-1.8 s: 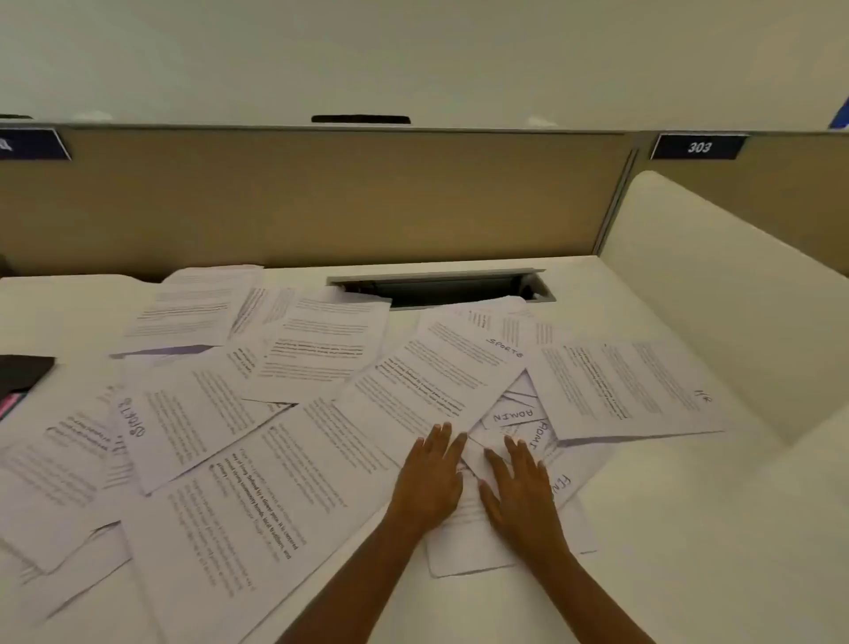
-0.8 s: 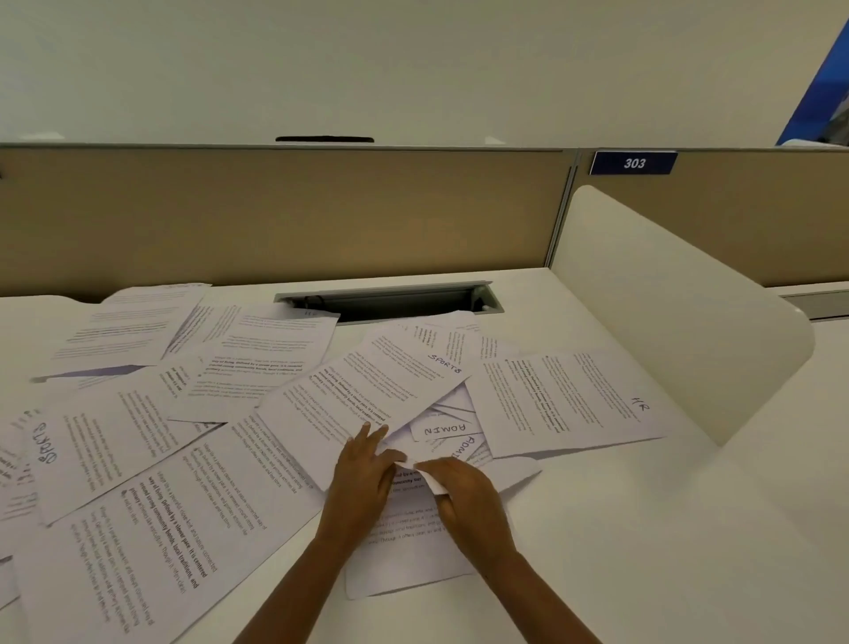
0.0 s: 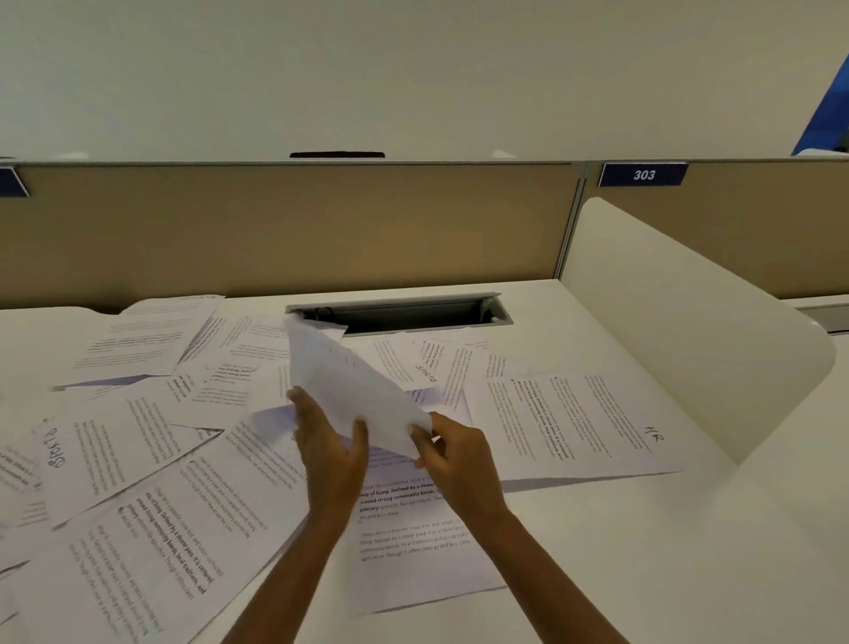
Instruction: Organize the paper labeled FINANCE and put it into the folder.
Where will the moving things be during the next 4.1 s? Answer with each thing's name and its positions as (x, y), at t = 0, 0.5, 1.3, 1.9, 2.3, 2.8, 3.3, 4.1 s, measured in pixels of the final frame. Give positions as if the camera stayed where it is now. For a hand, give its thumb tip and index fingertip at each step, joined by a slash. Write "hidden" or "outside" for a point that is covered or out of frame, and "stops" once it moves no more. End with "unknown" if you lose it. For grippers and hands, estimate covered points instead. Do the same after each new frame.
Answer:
FINANCE sheet: (352, 388) (303, 363) (266, 321) (356, 412) (373, 436) (385, 452) (392, 472) (367, 470)
FINANCE sheet: hidden hidden (521, 446) (521, 446) (521, 446) (521, 446) (521, 446) (499, 438)
HR sheet: (565, 425) (565, 425) (556, 369) (508, 369) (500, 366) (555, 386) (561, 387) (586, 382)
left hand: (369, 405)/(297, 379) (337, 415)/(303, 382) (212, 325)/(198, 320) (294, 378)/(287, 369) (312, 399)/(307, 392) (329, 422)/(327, 413) (333, 424)/(330, 419) (368, 438)/(337, 413)
right hand: (409, 426)/(411, 414) (381, 407)/(367, 403) (576, 406)/(574, 378) (544, 386)/(528, 388) (561, 415)/(537, 399) (610, 431)/(609, 408) (539, 435)/(547, 409) (530, 463)/(527, 451)

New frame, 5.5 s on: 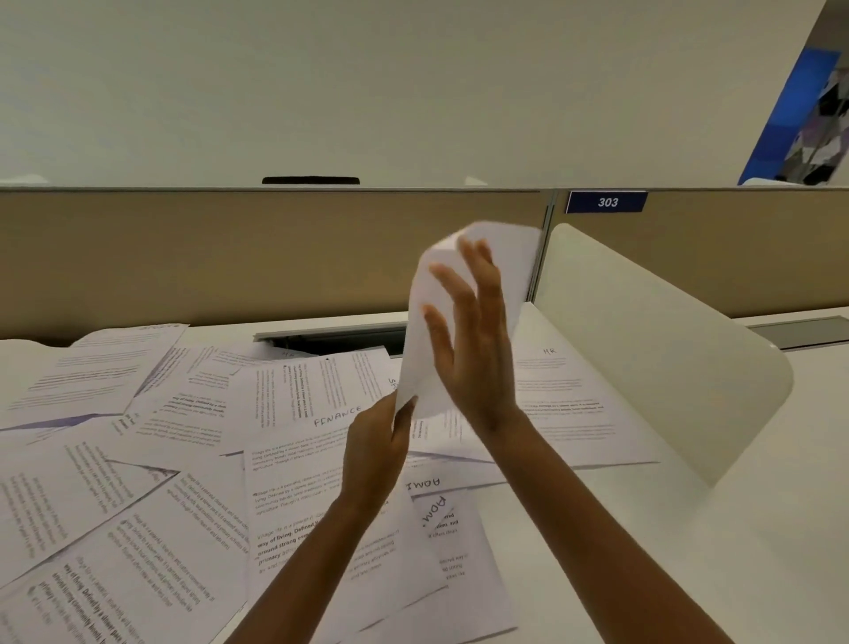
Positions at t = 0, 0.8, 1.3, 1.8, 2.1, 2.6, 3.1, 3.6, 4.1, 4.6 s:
FINANCE sheet: (458, 312) (368, 440) (329, 509) (323, 513) (304, 516) (308, 511) (282, 523) (254, 535) (206, 565) (190, 557)
HR sheet: (440, 432) (440, 432) (440, 432) (440, 432) (443, 405) (464, 354) (474, 400) stops
ADMIN sheet: (444, 475) (444, 475) (444, 475) (444, 475) (444, 475) (444, 475) (407, 447) (416, 456) (409, 449) (409, 449)
ADMIN sheet: (431, 511) (431, 511) (431, 511) (431, 511) (431, 511) (431, 511) (431, 511) (431, 511) (347, 464) (344, 441)
left hand: (414, 402)/(410, 395) (315, 454)/(309, 441) (265, 502)/(244, 489) (255, 505)/(245, 490) (227, 500)/(218, 485) (230, 494)/(224, 478) (207, 508)/(196, 492) (169, 535)/(153, 517) (121, 556)/(112, 537) (115, 539)/(114, 519)
right hand: (422, 300)/(439, 261) (407, 411)/(409, 410) (385, 465)/(398, 448) (394, 461)/(393, 439) (451, 446)/(447, 421) (499, 384)/(500, 376) (436, 483)/(438, 439) (452, 473)/(446, 441) (380, 517)/(395, 460) (410, 453)/(405, 428)

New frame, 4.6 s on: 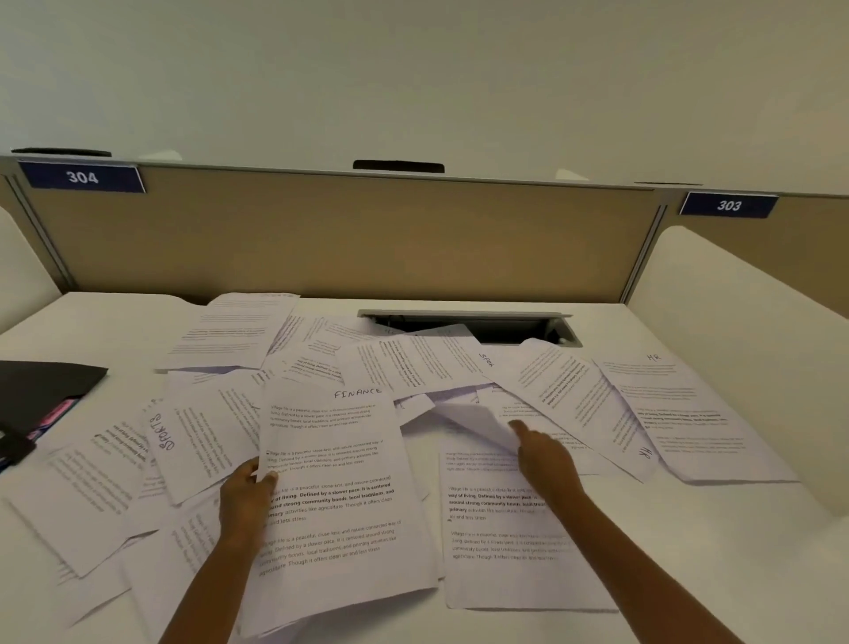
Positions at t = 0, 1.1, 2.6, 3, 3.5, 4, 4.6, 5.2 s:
FINANCE sheet: (338, 498) (309, 493) (480, 454) (482, 455) (500, 471) (499, 468) (510, 482) (516, 470)
ADMIN sheet: (471, 418) (452, 392) (452, 363) stops
SPORTS sheet: (170, 558) hidden (217, 521) (211, 514) (212, 513) (204, 514) (326, 538) (275, 552)
FINANCE sheet: hidden hidden (376, 448) (376, 448) (381, 441) (383, 430) (459, 438) (428, 463)
left hand: (274, 473)/(268, 456) (243, 476)/(236, 460) (319, 560)/(322, 508) (339, 466)/(311, 452) (364, 510)/(351, 487) (343, 503)/(355, 467) (464, 449)/(460, 421) (428, 503)/(385, 440)
right hand: (521, 438)/(514, 414) (457, 469)/(469, 457) (529, 453)/(532, 446) (532, 456)/(536, 445) (550, 470)/(557, 459) (550, 469)/(554, 457) (531, 468)/(532, 460) (551, 461)/(547, 452)

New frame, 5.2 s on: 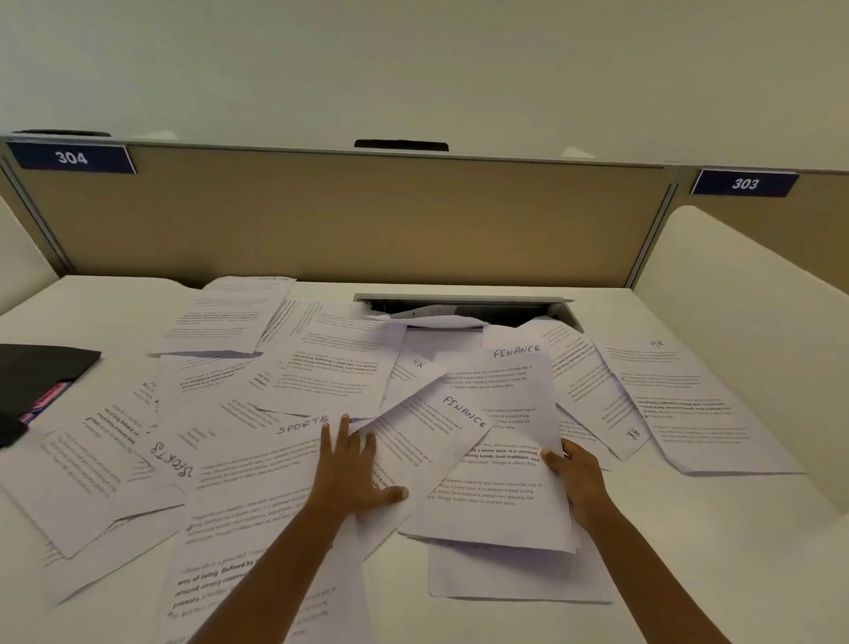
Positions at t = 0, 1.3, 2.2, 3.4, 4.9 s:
FINANCE sheet: (508, 458) (479, 485) (506, 383) (264, 379) (151, 430)
SPORTS sheet: (259, 538) (261, 554) (261, 554) (261, 554) (330, 485)
FINANCE sheet: (414, 451) (386, 497) (619, 301) (263, 237) hidden
left hand: (413, 492)/(376, 426) (508, 433)/(506, 453) (452, 390)/(447, 376) (226, 377)/(215, 366) (111, 426)/(110, 414)
right hand: (544, 450)/(541, 440) (525, 437)/(508, 431) (554, 378)/(553, 368) (379, 457)/(413, 439) (450, 440)/(454, 432)

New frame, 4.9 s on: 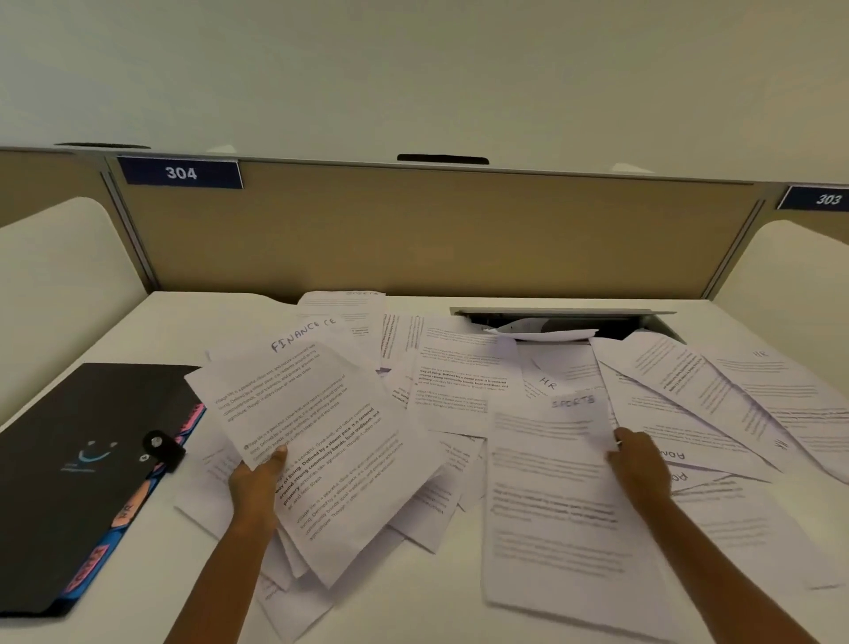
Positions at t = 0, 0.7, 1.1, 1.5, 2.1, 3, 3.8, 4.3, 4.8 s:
FINANCE sheet: (318, 451) (341, 473) (335, 474) (331, 469) (329, 464) (248, 473) (252, 480) (268, 479) (283, 476)
SPORTS sheet: (564, 505) (645, 491) stops
printed sheet: (462, 378) (461, 377) (469, 373) (520, 349) (523, 377) (529, 386) stops
SPORTS sheet: (444, 485) (444, 485) (444, 485) (444, 485) (444, 485) (403, 438) (413, 416) (500, 407) (501, 432)
printed sheet: hidden hidden hidden (492, 436) (492, 436) (492, 436) (492, 436) (492, 436) (416, 425)
left hand: (287, 448)/(273, 435) (282, 456)/(260, 449) (279, 453)/(257, 444) (277, 447)/(257, 442) (277, 436)/(275, 433) (193, 464)/(189, 463) (186, 467)/(180, 473) (209, 463)/(209, 465) (228, 461)/(223, 464)
right hand: (615, 454)/(612, 446) (433, 438)/(440, 401) (461, 436)/(450, 392) (552, 410)/(563, 378) (557, 422)/(554, 394) (436, 466)/(467, 432) (440, 476)/(418, 447) (568, 445)/(544, 415) (433, 482)/(445, 431)

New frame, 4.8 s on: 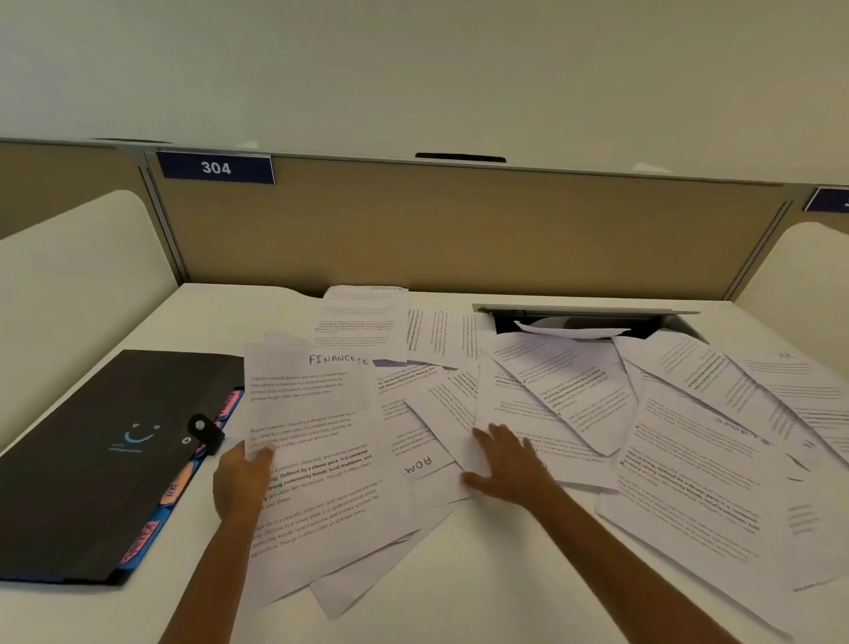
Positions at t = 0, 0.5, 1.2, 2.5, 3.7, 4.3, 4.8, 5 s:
FINANCE sheet: (318, 462) (330, 458) (340, 445) (394, 438) (380, 422) (391, 413) (348, 364) (358, 377)
printed sheet: (454, 414) (503, 399) (521, 459) (535, 473) (535, 473) (535, 473) hidden hidden
FINANCE sheet: (442, 336) (442, 336) (442, 336) (441, 328) (507, 298) (501, 324) (460, 422) (464, 436)
left hand: (268, 446)/(262, 448) (276, 438)/(274, 442) (289, 423)/(286, 425) (339, 406)/(330, 404) (329, 402)/(323, 398) (339, 394)/(338, 387) (371, 410)/(373, 403) (379, 422)/(379, 411)
right hand: (464, 471)/(474, 423) (535, 419)/(523, 387) (539, 491)/(525, 445) (462, 373)/(470, 354) (531, 232)/(525, 222) (555, 235)/(529, 196) (523, 344)/(510, 311) (511, 358)/(511, 323)

